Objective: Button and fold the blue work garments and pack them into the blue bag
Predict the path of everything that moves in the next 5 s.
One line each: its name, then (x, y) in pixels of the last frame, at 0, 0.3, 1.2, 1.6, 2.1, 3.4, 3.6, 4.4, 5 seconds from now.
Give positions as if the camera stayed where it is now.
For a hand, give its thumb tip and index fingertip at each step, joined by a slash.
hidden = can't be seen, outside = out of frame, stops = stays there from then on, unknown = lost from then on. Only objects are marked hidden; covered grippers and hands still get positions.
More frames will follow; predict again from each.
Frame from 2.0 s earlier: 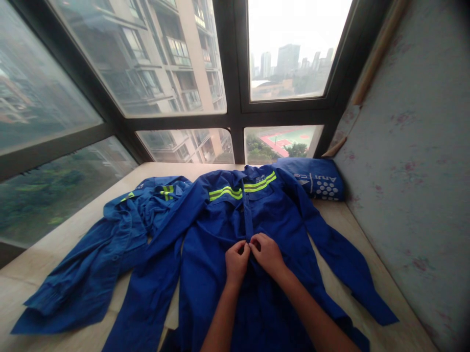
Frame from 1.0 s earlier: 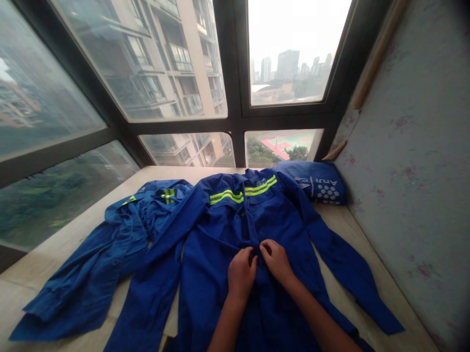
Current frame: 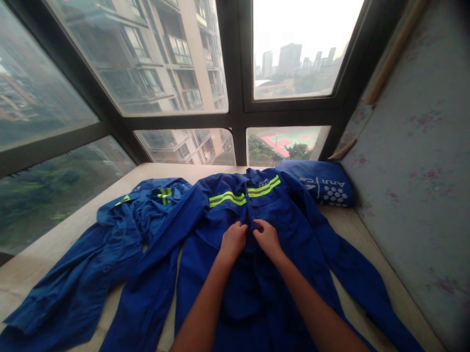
left hand: (244, 234)/(248, 233) (243, 230)/(246, 230) (250, 222)/(252, 221) (249, 223)/(252, 221) (250, 222)/(252, 220) (249, 223)/(249, 222) (251, 224)/(251, 225) (254, 228)/(256, 226) (248, 216)/(253, 212)
right hand: (256, 231)/(252, 222) (257, 225)/(255, 221) (257, 225)/(253, 219) (258, 225)/(253, 218) (254, 229)/(252, 219) (254, 224)/(252, 223) (252, 223)/(250, 224) (260, 225)/(258, 228) (265, 249)/(258, 241)

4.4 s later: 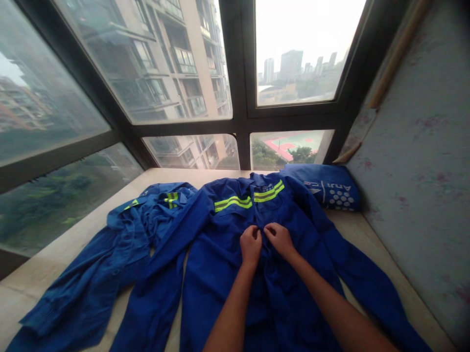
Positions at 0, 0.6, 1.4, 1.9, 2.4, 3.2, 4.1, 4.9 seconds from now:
dark blue work shirt with reflective stripes: (261, 274) (257, 279) (251, 277) (254, 276) stops
left hand: (259, 232)/(261, 229) (253, 219)/(258, 216) (241, 215)/(238, 213) (248, 214)/(244, 212) (252, 220)/(253, 219) (253, 218)/(256, 217) (254, 218)/(258, 217) (260, 217)/(259, 219)
right hand: (266, 229)/(264, 232) (271, 253)/(264, 245) (260, 218)/(256, 215) (261, 218)/(258, 216) (261, 218)/(259, 216) (261, 219)/(258, 216) (257, 223)/(256, 215) (260, 219)/(256, 218)

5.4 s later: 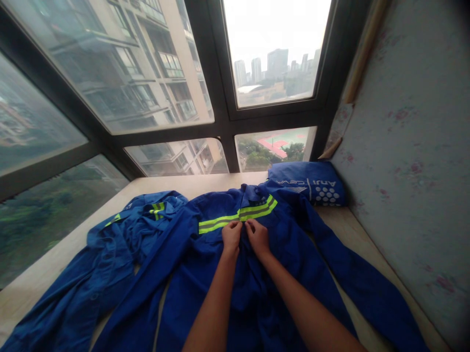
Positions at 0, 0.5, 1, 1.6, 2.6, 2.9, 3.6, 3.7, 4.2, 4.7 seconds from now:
dark blue work shirt with reflective stripes: (246, 284) (246, 285) (248, 285) (248, 284) (251, 269) (246, 275) (246, 291) (245, 290) (245, 276) (244, 271)
left hand: (244, 220)/(243, 223) (243, 223)/(242, 223) (242, 226)/(241, 225) (238, 226)/(238, 224) (214, 200)/(216, 200) (192, 208)/(197, 204) (214, 267)/(213, 260) (212, 263)/(213, 252) (206, 220)/(206, 215) (199, 209)/(198, 195)
right hand: (247, 223)/(244, 222) (248, 223)/(246, 223) (246, 224)/(246, 227) (243, 222)/(243, 228) (255, 190)/(254, 191) (258, 186)/(257, 186) (268, 252)/(267, 255) (266, 241)/(267, 244) (246, 197)/(246, 187) (252, 176)/(249, 177)

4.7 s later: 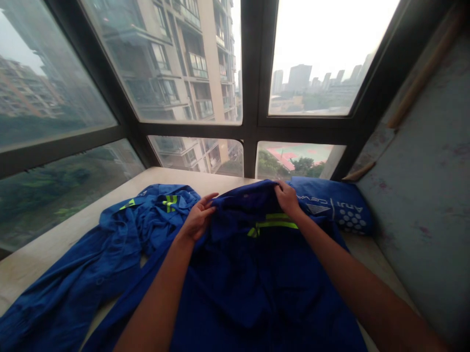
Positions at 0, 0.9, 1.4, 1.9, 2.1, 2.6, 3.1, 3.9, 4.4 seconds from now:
dark blue work shirt with reflective stripes: (257, 286) (263, 293) (257, 264) (259, 259) (259, 260) (262, 265) (265, 296) (264, 292) (257, 263)
left hand: (219, 209)/(219, 194) (240, 211)/(241, 202) (240, 210)/(242, 211) (235, 196)/(238, 194) (232, 190)/(234, 186) (230, 190)/(231, 186) (225, 194)/(227, 194) (228, 172)/(231, 167) (245, 203)/(248, 203)
right hand: (275, 184)/(270, 184) (281, 199)/(278, 189) (264, 201)/(262, 194) (267, 191)/(271, 189) (271, 192)/(271, 189) (285, 188)/(281, 182) (285, 190)/(282, 189) (283, 173)/(278, 167) (265, 194)/(265, 198)

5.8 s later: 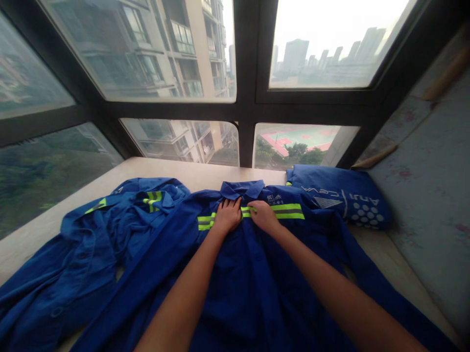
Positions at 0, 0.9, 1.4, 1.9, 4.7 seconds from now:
dark blue work shirt with reflective stripes: (253, 282) outside outside outside (261, 336)
lighter blue crumpled work shirt: (85, 256) (65, 270) (71, 253) (26, 279) (26, 279)
left hand: (240, 210)/(241, 198) (101, 285)/(122, 266) (119, 242)/(115, 235) (199, 310)/(198, 284) unknown
right hand: (253, 210)/(246, 206) (270, 249)/(262, 237) (265, 298)/(259, 270) (257, 252)/(256, 235) outside

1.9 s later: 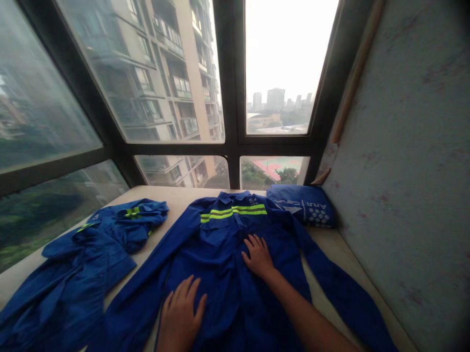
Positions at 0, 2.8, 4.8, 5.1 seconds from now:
dark blue work shirt with reflective stripes: (239, 259) (243, 288) (225, 256) (226, 265)
right hand: (245, 250)/(244, 239) outside/(385, 318) (320, 285)/(311, 274) unknown

